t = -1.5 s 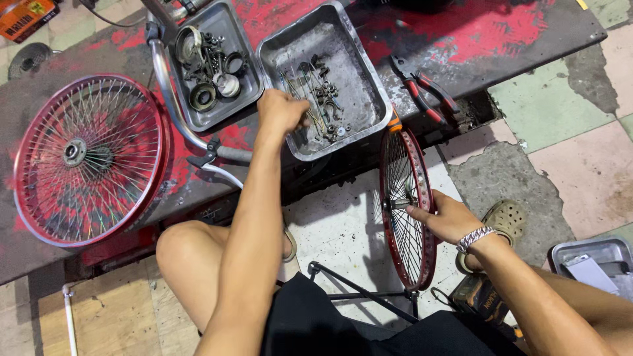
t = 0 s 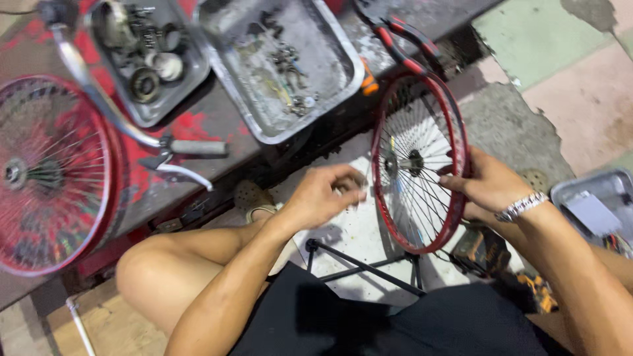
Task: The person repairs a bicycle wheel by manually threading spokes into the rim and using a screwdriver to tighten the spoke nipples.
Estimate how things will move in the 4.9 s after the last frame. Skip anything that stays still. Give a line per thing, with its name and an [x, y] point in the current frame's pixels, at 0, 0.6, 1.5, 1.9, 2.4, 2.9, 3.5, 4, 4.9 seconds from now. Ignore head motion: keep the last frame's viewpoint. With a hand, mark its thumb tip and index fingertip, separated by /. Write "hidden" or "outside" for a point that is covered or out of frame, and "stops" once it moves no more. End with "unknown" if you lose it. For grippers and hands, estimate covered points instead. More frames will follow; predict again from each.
red spoked bicycle wheel: [417, 163] [414, 164] [418, 165] [416, 163] [420, 169] [422, 168] [428, 169] [438, 162] [447, 171]
thin metal spoke: hidden hidden hidden hidden hidden [347, 168] [351, 206] [351, 203] [397, 235]
left hand: [363, 192]/[363, 179] [288, 47]/[285, 56] [278, 96]/[279, 92] [295, 94]/[283, 92] [291, 92]/[292, 97] [345, 169]/[347, 161] [351, 213]/[357, 204] [355, 194]/[360, 188] [402, 275]/[399, 274]
right hand: [444, 180]/[447, 162] [437, 176]/[442, 157] [432, 175]/[440, 155] [432, 175]/[442, 153] [437, 177]/[446, 153] [438, 186]/[443, 154] [470, 200]/[471, 166] [491, 189]/[489, 165] [514, 149]/[508, 134]

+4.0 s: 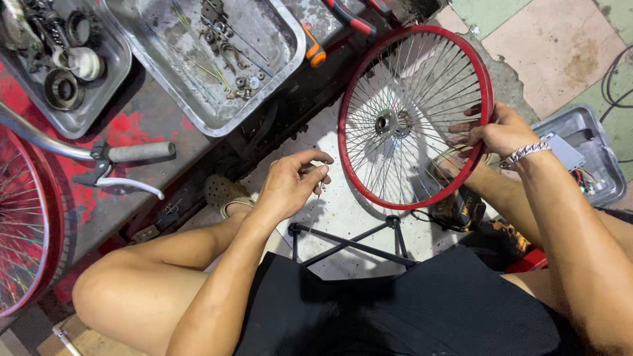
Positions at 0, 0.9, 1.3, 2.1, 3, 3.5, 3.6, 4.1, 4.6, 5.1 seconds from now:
red spoked bicycle wheel: [413, 119] [422, 127] [398, 118] [393, 141] [394, 138] [394, 138] [395, 139] [387, 143] [387, 145] [390, 150]
thin metal spoke: [322, 180] [378, 205] [401, 215] [357, 170] [357, 156] [359, 156] [358, 156] [362, 161] [347, 175] [353, 168]
left hand: [325, 170]/[330, 162] [391, 244]/[388, 243] [413, 221]/[413, 221] [355, 178]/[355, 167] [350, 166]/[351, 160] [352, 166]/[352, 160] [351, 166]/[352, 160] [359, 164]/[357, 159] [338, 184]/[339, 179] [336, 184]/[341, 173]
right hand: [472, 138]/[467, 113] [490, 90]/[482, 74] [413, 158]/[422, 127] [443, 134]/[434, 120] [440, 129]/[433, 118] [443, 129]/[433, 116] [443, 130]/[433, 118] [432, 140]/[424, 130] [427, 144]/[422, 130] [421, 149]/[420, 139]

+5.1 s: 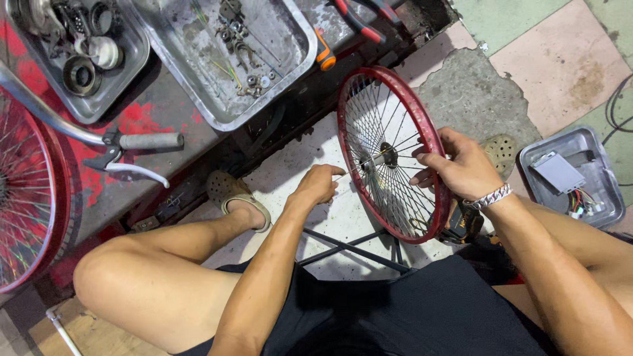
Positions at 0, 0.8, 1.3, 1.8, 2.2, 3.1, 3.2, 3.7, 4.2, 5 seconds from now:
red spoked bicycle wheel: [392, 155] [395, 161] [394, 161] [397, 169] [400, 176] [403, 170] [401, 171] [402, 172] [399, 171] [395, 177]
thin metal spoke: [354, 172] [384, 166] [404, 155] [421, 136] hidden hidden hidden hidden hidden hidden
left hand: [336, 186]/[342, 176] [369, 175]/[366, 170] [370, 141]/[365, 112] [420, 145]/[432, 135] [399, 148]/[416, 119] [410, 161]/[406, 149] [407, 158]/[404, 149] [408, 157]/[400, 147] [408, 147]/[401, 147] [404, 160]/[403, 159]
right hand: [421, 156]/[421, 147] [404, 139]/[400, 138] [409, 138]/[406, 139] [424, 139]/[419, 138] [416, 149]/[413, 144] [426, 136]/[417, 134] [430, 130]/[418, 134] [422, 159]/[416, 140] [422, 151]/[417, 137] [422, 159]/[425, 149]

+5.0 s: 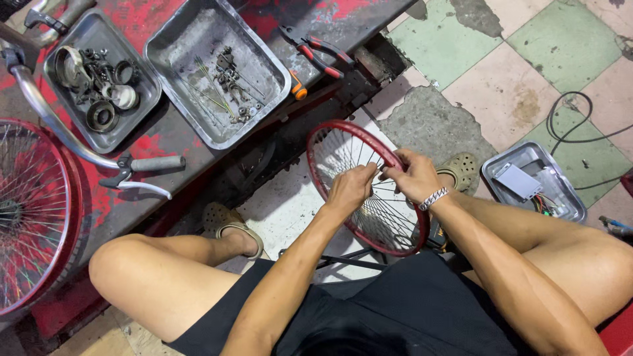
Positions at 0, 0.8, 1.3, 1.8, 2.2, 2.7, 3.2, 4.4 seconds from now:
red spoked bicycle wheel: [367, 188] [371, 183] [374, 182] [374, 172] [369, 171] [358, 171] [344, 167] [359, 160]
left hand: [372, 173]/[371, 173] [368, 176]/[367, 176] [372, 176]/[370, 172] [365, 169]/[365, 163] [286, 134]/[286, 123] [231, 99]/[229, 93] [236, 97]/[231, 94] [341, 153]/[338, 144]
right hand: [386, 170]/[389, 163] [383, 175]/[385, 160] [382, 176]/[383, 159] [376, 169]/[377, 153] [369, 171]/[372, 156] [367, 171]/[367, 160] [345, 172]/[345, 162] [348, 155]/[346, 143]

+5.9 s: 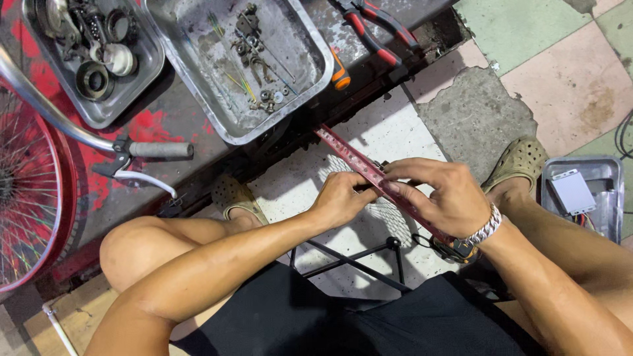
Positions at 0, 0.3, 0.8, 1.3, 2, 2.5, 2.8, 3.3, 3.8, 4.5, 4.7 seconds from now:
red spoked bicycle wheel: [384, 186] [383, 184] [374, 179] [369, 179] [371, 187] [376, 188] [356, 209] [383, 170] [368, 184] [347, 193] [344, 192]
small metal spoke nipple: hidden hidden hidden hidden hidden [394, 157] [390, 209] [406, 188] [420, 172] [392, 210] [385, 210]
left hand: [381, 192]/[382, 187] [380, 192]/[379, 192] [378, 191]/[379, 189] [376, 189]/[379, 187] [375, 189]/[371, 180] [370, 187]/[374, 177] [360, 197]/[362, 184] [392, 197]/[385, 166] [371, 187]/[373, 175] [343, 174]/[340, 154] [339, 162]/[336, 144]
right hand: [395, 188]/[390, 174] [391, 194]/[382, 179] [390, 195]/[385, 178] [394, 189]/[382, 173] [385, 189]/[382, 180] [406, 164]/[402, 152] [390, 212]/[391, 202] [466, 136]/[472, 137] [422, 171]/[415, 168] [384, 206]/[377, 200] [380, 211]/[373, 206]

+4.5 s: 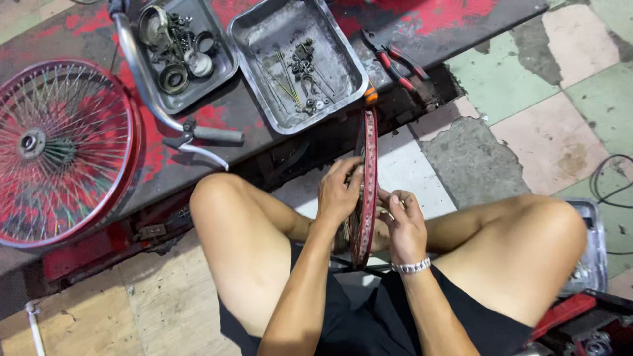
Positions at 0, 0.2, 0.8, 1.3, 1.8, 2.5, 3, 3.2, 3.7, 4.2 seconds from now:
small metal spoke nipple: [400, 200] [394, 199] [371, 148] [372, 152] [373, 154] [366, 158] [365, 152] [365, 152] hidden hidden
left hand: [360, 170]/[359, 153] [358, 159]/[357, 145] [363, 168]/[365, 160] [365, 168]/[367, 161] [367, 169]/[370, 164] [364, 168]/[366, 161] stops
right hand: [394, 195]/[387, 193] [391, 198]/[384, 196] [376, 150]/[376, 142] [376, 157]/[377, 148] [378, 156]/[378, 149] [372, 160]/[374, 154] [370, 157]/[370, 148] [371, 155]/[371, 148] [367, 155]/[370, 150] [366, 153]/[369, 145]

